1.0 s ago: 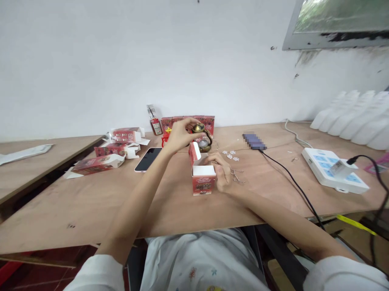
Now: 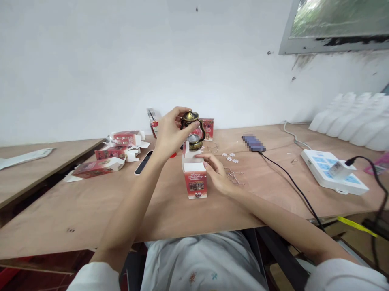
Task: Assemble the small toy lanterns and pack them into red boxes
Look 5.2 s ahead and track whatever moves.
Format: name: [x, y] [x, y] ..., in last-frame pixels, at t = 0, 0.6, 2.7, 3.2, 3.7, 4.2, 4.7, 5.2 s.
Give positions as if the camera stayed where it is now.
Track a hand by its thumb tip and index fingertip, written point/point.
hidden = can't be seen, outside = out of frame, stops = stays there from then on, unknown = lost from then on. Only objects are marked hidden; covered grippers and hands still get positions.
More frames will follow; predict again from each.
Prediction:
bronze toy lantern: [193, 131] [189, 123] hidden [203, 188] [204, 182] [204, 179] stops
red printed lantern box: [195, 180] [187, 174] [179, 163] stops
thin wire lantern handle: hidden hidden hidden [221, 154] [219, 151] [213, 156] stops
left hand: [197, 124]/[193, 113] [196, 119]/[187, 98] unknown
right hand: [202, 161]/[196, 159] [186, 188]/[191, 159] [226, 148]/[229, 147] [227, 150]/[231, 149] [220, 142]/[224, 151] [213, 147]/[221, 161] [210, 151]/[219, 162] [210, 152]/[219, 162]

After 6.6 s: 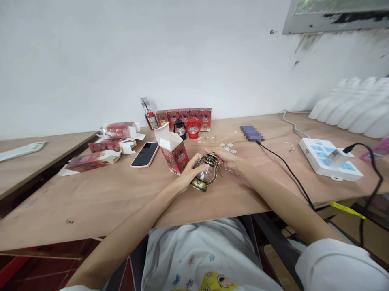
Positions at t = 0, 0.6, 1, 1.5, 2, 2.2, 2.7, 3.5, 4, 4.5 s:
bronze toy lantern: [205, 171] [207, 169] [203, 160] [201, 147] [177, 125] [178, 129] [176, 142] hidden hidden hidden
red printed lantern box: [174, 155] [174, 155] [174, 155] [168, 150] [176, 159] [178, 159] [178, 160] [180, 159] [181, 162] [181, 165]
left hand: [211, 166]/[203, 165] [215, 167]/[209, 165] [212, 164]/[206, 156] [207, 159]/[189, 143] [179, 152]/[164, 141] [182, 156]/[165, 145] [181, 158]/[166, 146] [181, 160]/[175, 141] [178, 161]/[176, 145] [179, 160]/[173, 138]
right hand: [202, 151]/[214, 156] [209, 142]/[217, 149] [201, 154]/[202, 145] [201, 153]/[194, 142] [171, 116]/[175, 118] [168, 129]/[178, 121] [168, 145]/[172, 131] [182, 138]/[175, 143] [180, 137]/[177, 129] [179, 149]/[174, 136]

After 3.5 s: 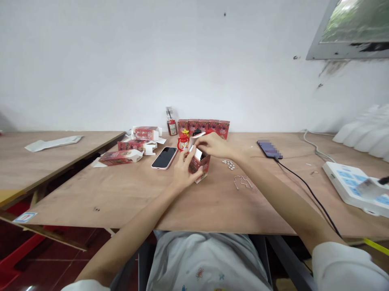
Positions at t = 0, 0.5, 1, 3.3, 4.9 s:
red printed lantern box: [200, 166] [201, 169] [200, 171] [233, 129] [234, 131]
red printed lantern box: [223, 130] [223, 130] [223, 130] [223, 130] [228, 116]
left hand: [200, 167]/[197, 148] [198, 167]/[197, 152] [200, 166]/[196, 145] [196, 154]/[179, 146] [192, 146]/[181, 145]
right hand: [204, 146]/[197, 150] [203, 145]/[200, 137] [201, 156]/[197, 143] [221, 138]/[240, 128] [233, 100]/[234, 108]

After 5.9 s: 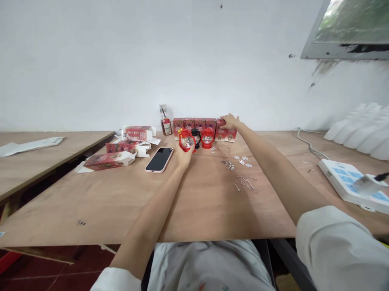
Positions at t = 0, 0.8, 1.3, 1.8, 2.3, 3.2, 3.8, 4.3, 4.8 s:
red toy lantern: [187, 141] [245, 143] [243, 143] [227, 161] [222, 165] [225, 162] [226, 164] [239, 149] [236, 150]
left hand: [193, 146]/[183, 143] [225, 166]/[222, 154] [227, 168]/[229, 169] [213, 169]/[215, 166] [209, 160]/[209, 161] [227, 164]/[226, 164] [228, 164]/[227, 162] [222, 165]/[220, 165] [226, 163]/[226, 162]
right hand: [220, 128]/[219, 118] [236, 146]/[235, 144] [237, 149]/[235, 148] [219, 166]/[223, 159] [216, 171]/[220, 161] [226, 163]/[228, 154] [226, 163]/[227, 157] [235, 154]/[240, 147] [234, 155]/[237, 150]

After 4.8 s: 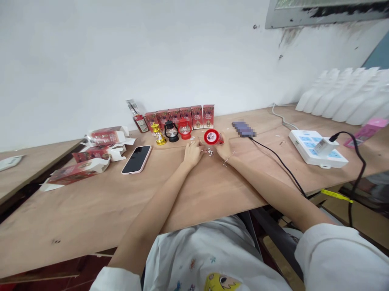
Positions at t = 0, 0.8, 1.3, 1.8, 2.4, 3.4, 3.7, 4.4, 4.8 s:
left hand: [205, 151]/[206, 150] [201, 149]/[199, 149] [202, 151]/[201, 153] [207, 135]/[207, 137] [207, 136]/[208, 136] [204, 151]/[205, 152] [204, 151]/[203, 151] [205, 137]/[203, 140] [205, 138]/[204, 140]

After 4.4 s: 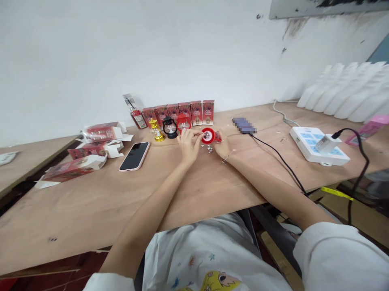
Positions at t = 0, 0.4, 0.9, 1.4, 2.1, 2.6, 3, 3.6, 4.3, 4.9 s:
red toy lantern: [209, 136] [209, 138] [210, 134] [234, 120] [218, 128] [207, 138] [205, 141] stops
small white battery cover: hidden hidden hidden hidden [200, 147] [185, 141] [194, 144] [194, 142] [196, 145] [200, 143]
left hand: [204, 133]/[202, 136] [205, 134]/[204, 136] [208, 143]/[210, 133] [219, 145]/[220, 140] [203, 147]/[204, 148] [187, 139]/[190, 146] [197, 141]/[200, 145] [197, 141]/[197, 137] [200, 145]/[196, 146] [201, 148]/[201, 147]
right hand: [209, 140]/[210, 135] [209, 140]/[210, 135] [210, 137]/[213, 135] [228, 126]/[234, 123] [215, 136]/[220, 133] [206, 143]/[209, 138] [206, 144]/[206, 141] [206, 146]/[204, 139] stops

